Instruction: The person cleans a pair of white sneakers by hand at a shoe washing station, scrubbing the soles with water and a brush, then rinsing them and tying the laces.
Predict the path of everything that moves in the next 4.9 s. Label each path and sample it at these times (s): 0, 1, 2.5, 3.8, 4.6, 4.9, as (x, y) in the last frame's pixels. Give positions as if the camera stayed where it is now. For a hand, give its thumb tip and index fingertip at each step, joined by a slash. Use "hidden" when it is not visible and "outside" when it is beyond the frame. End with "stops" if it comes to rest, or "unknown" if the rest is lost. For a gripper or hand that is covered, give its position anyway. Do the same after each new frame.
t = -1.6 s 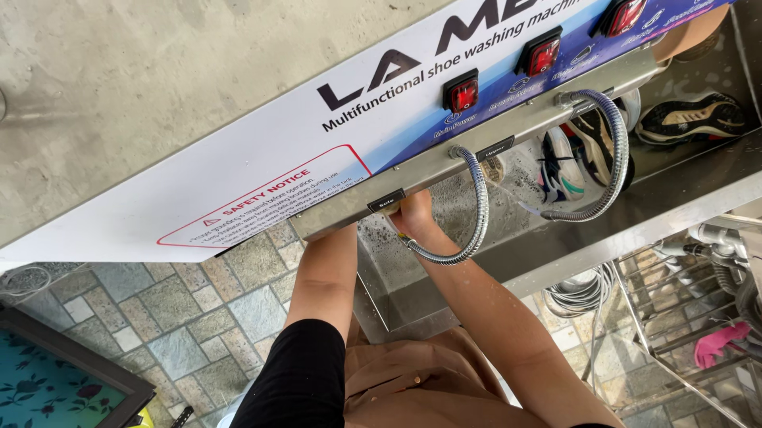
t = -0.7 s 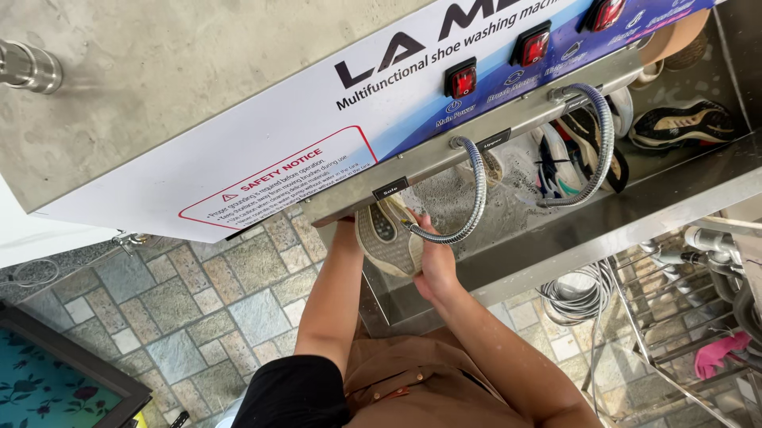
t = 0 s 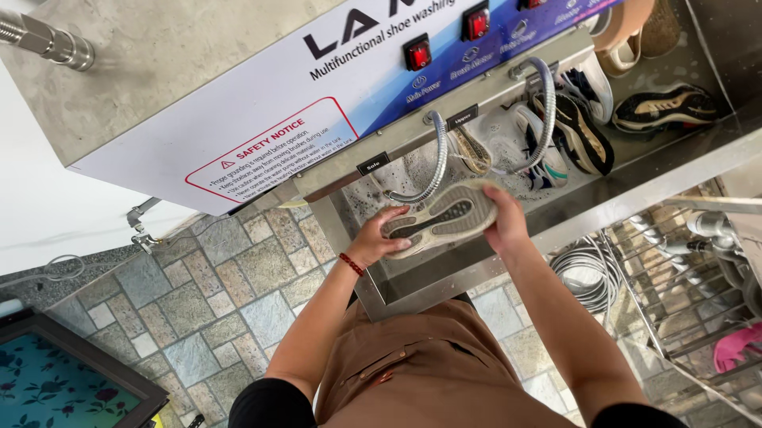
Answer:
white sneaker with grey-patterned sole: (441, 219) (405, 233) (393, 219) (391, 217) (389, 213) (395, 224)
left hand: (409, 239)/(410, 212) (375, 195)/(381, 180) (348, 173)/(361, 169) (348, 174)/(360, 169) (336, 171)/(353, 161) (345, 179)/(365, 173)
right hand: (491, 187)/(480, 185) (417, 226)/(410, 224) (403, 217)/(397, 216) (400, 209)/(393, 206) (399, 209)/(388, 198) (412, 229)/(400, 222)

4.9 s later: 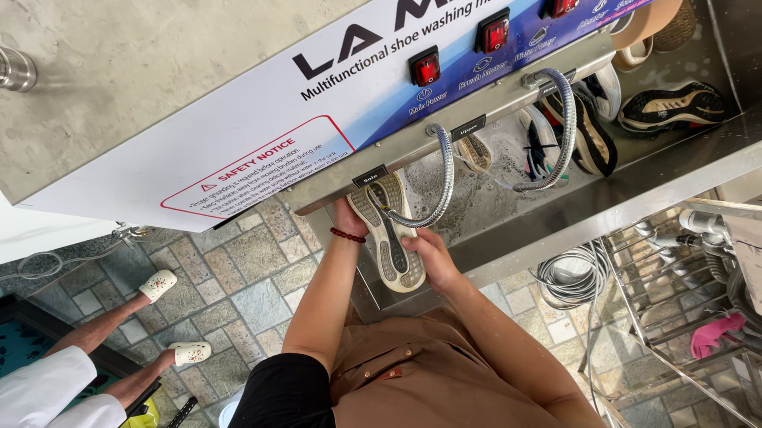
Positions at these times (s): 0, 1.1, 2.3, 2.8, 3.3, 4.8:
white sneaker with grey-patterned sole: (388, 231) (442, 277) (420, 202) (419, 201) (414, 204) (376, 216)
left hand: (337, 178)/(358, 172) (393, 255)/(425, 243) (351, 172)/(360, 163) (345, 169)/(359, 159) (340, 168)/(355, 162) (344, 156)/(359, 152)
right hand: (406, 241)/(394, 231) (471, 314)/(462, 270) (462, 199)/(433, 183) (460, 197)/(433, 186) (455, 203)/(430, 189) (395, 238)/(402, 200)

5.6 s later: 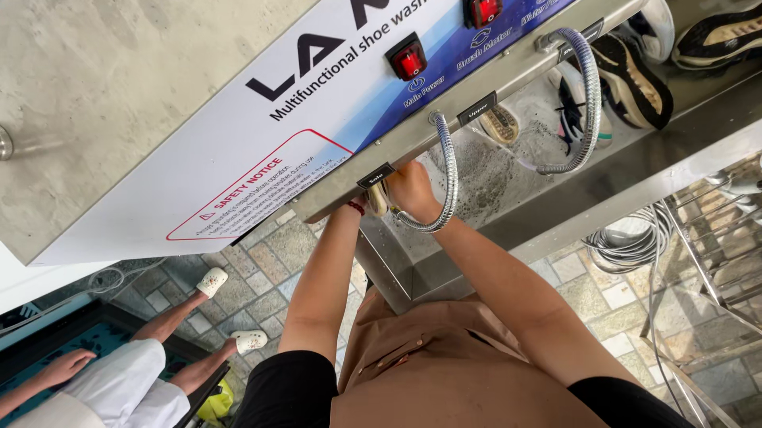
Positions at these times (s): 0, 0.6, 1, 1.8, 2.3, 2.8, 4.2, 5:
white sneaker with grey-patterned sole: (379, 196) (393, 188) (398, 180) (392, 199) (401, 221) (407, 223) (416, 231) (403, 200)
left hand: (333, 160)/(350, 148) (326, 163)/(343, 147) (332, 159)/(350, 143) (368, 185)/(381, 176) (372, 165)/(392, 158) (382, 162)/(398, 164) (374, 182)/(391, 172) (355, 145)/(370, 141)
right hand: (388, 170)/(384, 167) (402, 154)/(402, 139) (401, 137)/(401, 130) (401, 183)/(402, 167) (413, 227)/(413, 199) (430, 246)/(428, 222) (449, 255)/(456, 223) (411, 203)/(419, 182)

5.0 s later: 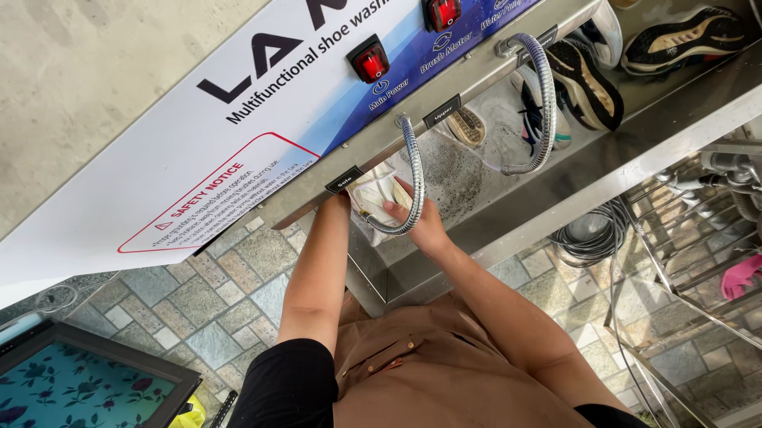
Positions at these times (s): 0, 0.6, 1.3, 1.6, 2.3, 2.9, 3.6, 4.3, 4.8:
white sneaker with grey-patterned sole: (381, 200) (367, 202) (382, 221) (386, 174) (381, 216) (363, 201) (372, 202) (377, 219) (375, 215)
left hand: (330, 145)/(345, 140) (311, 150)/(327, 145) (331, 175)/(339, 174) (322, 179)/(321, 182) (344, 186)/(352, 175) (309, 151)/(324, 142) (335, 165)/(348, 156) (343, 174)/(360, 172) (338, 171)/(357, 165)
right hand: (386, 204)/(395, 181) (368, 200)/(378, 172) (414, 241)/(420, 231) (415, 275)/(422, 247) (376, 171)/(374, 174) (368, 127)/(362, 118) (374, 144)/(365, 141) (388, 168)/(381, 172) (385, 168)/(375, 172)

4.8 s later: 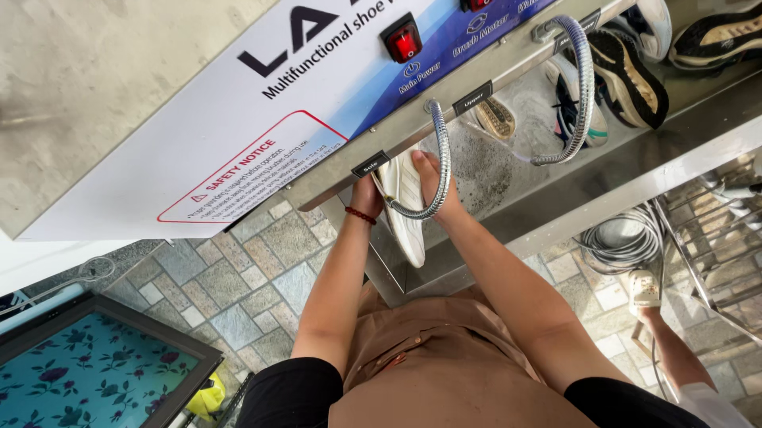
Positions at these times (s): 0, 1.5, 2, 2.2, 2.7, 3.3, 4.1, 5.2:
white sneaker with grey-patterned sole: (404, 204) (417, 198) (405, 168) (385, 177) (384, 243) (387, 170) (392, 179) (399, 204)
left hand: (369, 160)/(387, 156) (410, 165)/(401, 139) (395, 149)/(400, 144) (364, 173)/(366, 160) (335, 220)/(352, 202) (329, 131)/(348, 115) (333, 129)/(349, 117) (347, 158)/(367, 147)
right hand: (418, 156)/(406, 160) (430, 153)/(422, 154) (423, 163)/(413, 163) (408, 167)/(382, 166) (436, 263)/(408, 256) (398, 153)/(384, 155) (401, 148)/(388, 155) (420, 210)/(397, 212)

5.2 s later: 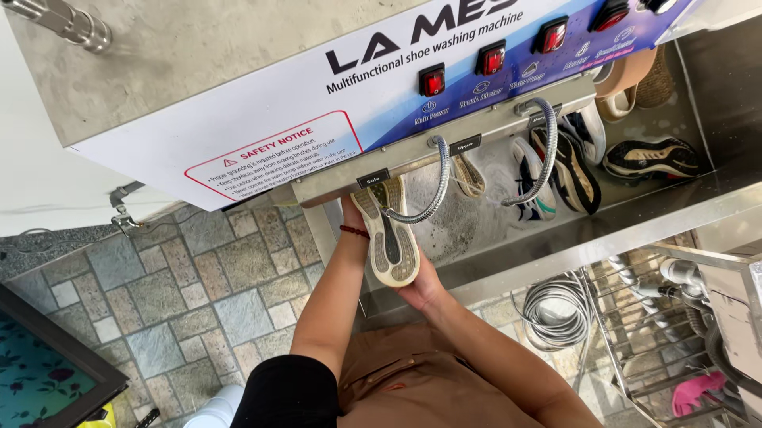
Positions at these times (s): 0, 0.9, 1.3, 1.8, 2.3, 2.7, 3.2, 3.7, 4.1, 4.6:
white sneaker with grey-patterned sole: (387, 228) (385, 224) (400, 239) (459, 204) (451, 193) (453, 204) (476, 238) (461, 219) (456, 186) (447, 189)
left hand: (344, 179)/(364, 174) (352, 173)/(366, 169) (382, 176)/(397, 176) (438, 184)/(452, 182) (417, 163)/(427, 161) (418, 174)/(431, 171) (468, 238)/(456, 192) (425, 196)/(446, 185) (404, 159)/(426, 154) (395, 141)/(418, 140)
right hand: (410, 235)/(387, 233) (413, 235)/(388, 233) (431, 252)/(413, 257) (468, 221)/(483, 231) (462, 205)/(459, 180) (487, 211)/(493, 210) (520, 250)/(507, 249) (511, 204)/(465, 198) (498, 182)/(474, 158) (501, 125)/(472, 114)

